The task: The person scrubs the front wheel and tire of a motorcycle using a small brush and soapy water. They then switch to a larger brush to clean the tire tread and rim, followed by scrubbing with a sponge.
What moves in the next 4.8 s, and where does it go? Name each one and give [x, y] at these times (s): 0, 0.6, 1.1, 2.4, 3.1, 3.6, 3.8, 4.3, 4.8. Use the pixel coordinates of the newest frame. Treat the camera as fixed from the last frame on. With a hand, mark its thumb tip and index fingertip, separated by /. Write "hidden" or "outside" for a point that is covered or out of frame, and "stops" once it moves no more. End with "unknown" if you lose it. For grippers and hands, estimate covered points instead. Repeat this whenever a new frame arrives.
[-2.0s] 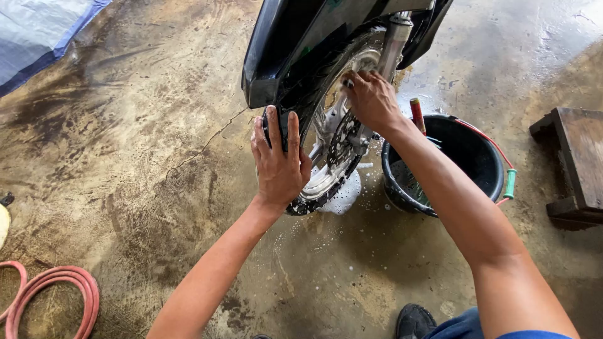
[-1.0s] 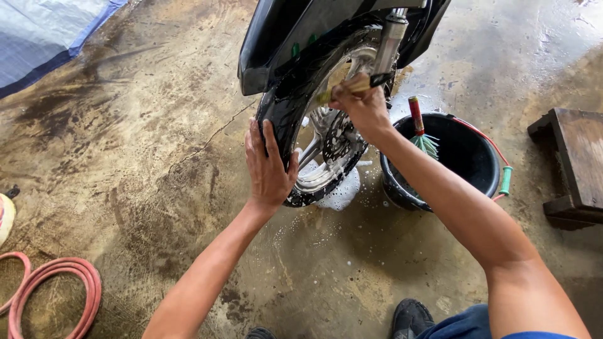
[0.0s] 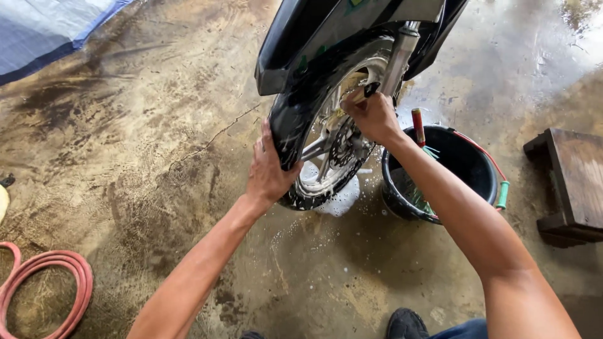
small paintbrush with black-tipped handle: [359, 93] [358, 97] [374, 82] [345, 102] [342, 97] [342, 114] [337, 118] [333, 119] [329, 112]
left hand: [302, 160]/[266, 116] [332, 114]/[313, 80] [315, 139]/[305, 93] [312, 137]/[302, 94] [312, 138]/[302, 95] [311, 137]/[301, 96] [313, 136]/[300, 96] [309, 135]/[299, 97] [307, 134]/[297, 97]
right hand: [350, 104]/[355, 113] [350, 110]/[356, 109] [360, 89]/[365, 90] [341, 112]/[348, 118] [337, 110]/[348, 113] [336, 125]/[343, 122] [328, 130]/[335, 126] [328, 129]/[342, 128] [319, 128]/[338, 135]

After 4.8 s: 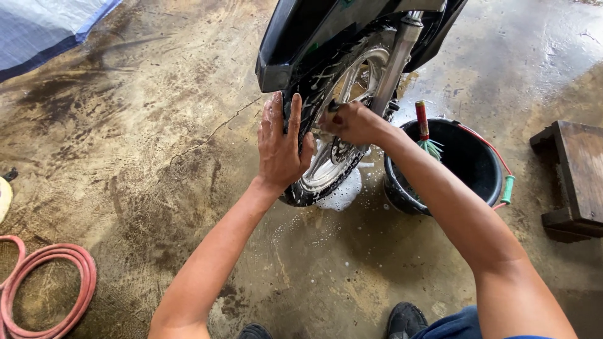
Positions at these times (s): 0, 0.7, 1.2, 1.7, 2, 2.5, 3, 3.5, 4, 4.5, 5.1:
small paintbrush with black-tipped handle: [331, 110] [330, 110] [334, 109] [330, 109] [337, 107] [342, 100] [338, 104] [340, 92] [339, 115] [342, 119] [337, 135]
motorcycle front wheel: [332, 121] [330, 120] [331, 119] [331, 118] [330, 118] [331, 119] [332, 120] [333, 119] [333, 117] [335, 118] [338, 110]
left hand: [309, 133]/[298, 95] [309, 132]/[298, 94] [309, 131]/[299, 94] [308, 132]/[298, 95] [308, 132]/[298, 94] [309, 132]/[299, 94] [309, 132]/[299, 94] [308, 132]/[298, 93] [300, 123]/[292, 89] stops
right hand: [321, 126]/[340, 133] [331, 118]/[342, 122] [335, 126]/[342, 129] [334, 119]/[339, 115] [337, 123]/[346, 121] [345, 103]/[349, 105] [335, 115]/[344, 116] [333, 105]/[344, 108] [331, 113]/[326, 107] [329, 120]/[327, 112] [330, 135]/[332, 129]

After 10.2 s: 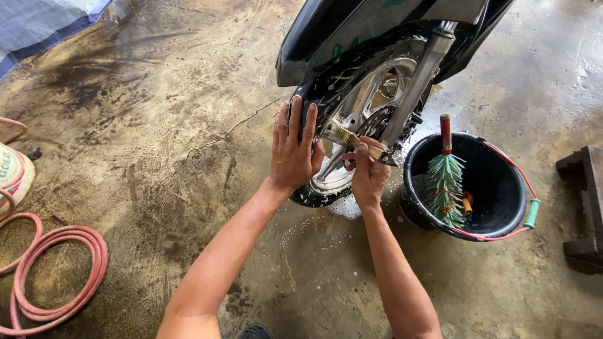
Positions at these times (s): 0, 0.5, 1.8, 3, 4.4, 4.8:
small paintbrush with black-tipped handle: [359, 144] [349, 153] [347, 152] [352, 145] [352, 114] [348, 116]
motorcycle front wheel: [357, 121] [356, 123] [356, 121] [353, 123] [337, 131] [334, 129]
right hand: [362, 147]/[359, 139] [345, 153]/[345, 147] [342, 153]/[341, 145] [352, 143]/[351, 137] [342, 124]/[356, 127] [338, 128]/[350, 128]

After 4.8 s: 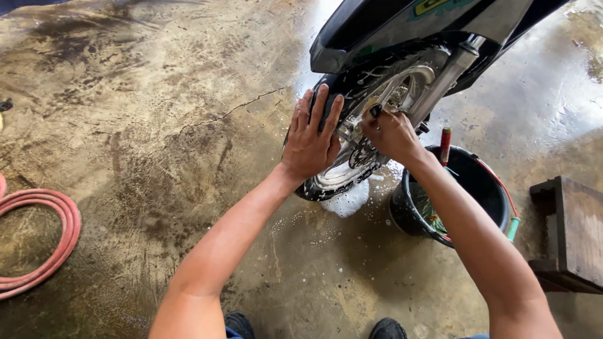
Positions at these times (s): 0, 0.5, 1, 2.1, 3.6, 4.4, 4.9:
small paintbrush with black-tipped handle: [371, 114] [392, 100] [396, 99] [362, 116] [367, 112] [385, 134] [398, 106]
motorcycle front wheel: [366, 124] [364, 124] [365, 123] [382, 122] [384, 113] [371, 116] [377, 116]
left hand: [335, 130]/[343, 96] [334, 129]/[340, 96] [333, 130]/[340, 97] [340, 124]/[342, 92] [335, 148]/[308, 126] [321, 165]/[283, 154] [313, 149]/[283, 114]
right hand: [360, 124]/[370, 127] [377, 106]/[390, 111] [376, 108]/[391, 109] [360, 123]/[371, 127] [364, 118]/[373, 110] [377, 130]/[382, 131] [385, 108]/[394, 118]

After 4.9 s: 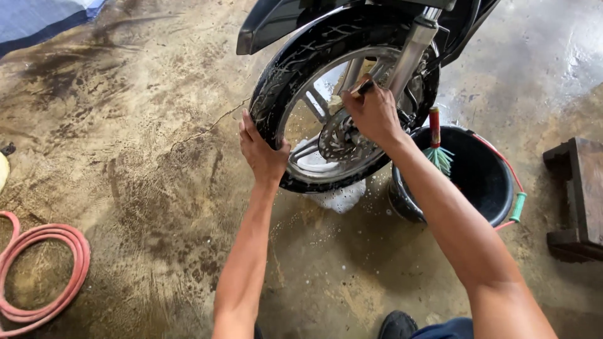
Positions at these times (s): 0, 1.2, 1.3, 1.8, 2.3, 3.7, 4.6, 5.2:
small paintbrush with black-tipped handle: [354, 93] [396, 82] [401, 76] [372, 98] [358, 106] [347, 114] [351, 114] [335, 124]
motorcycle front wheel: [341, 105] [344, 116] [345, 118] [340, 120] [336, 122] [333, 117] stops
left hand: [282, 146]/[244, 116] [329, 117]/[300, 88] [339, 111]/[314, 88] [323, 125]/[311, 80] [316, 128]/[309, 86] [309, 134]/[305, 87] [305, 137]/[307, 87] [304, 138]/[305, 87]
right hand: [341, 98]/[354, 106] [380, 90]/[380, 84] [380, 88]/[381, 86] [357, 101]/[364, 101] [353, 108]/[361, 107] [339, 119]/[339, 110] [340, 121]/[343, 116] [331, 130]/[329, 126]

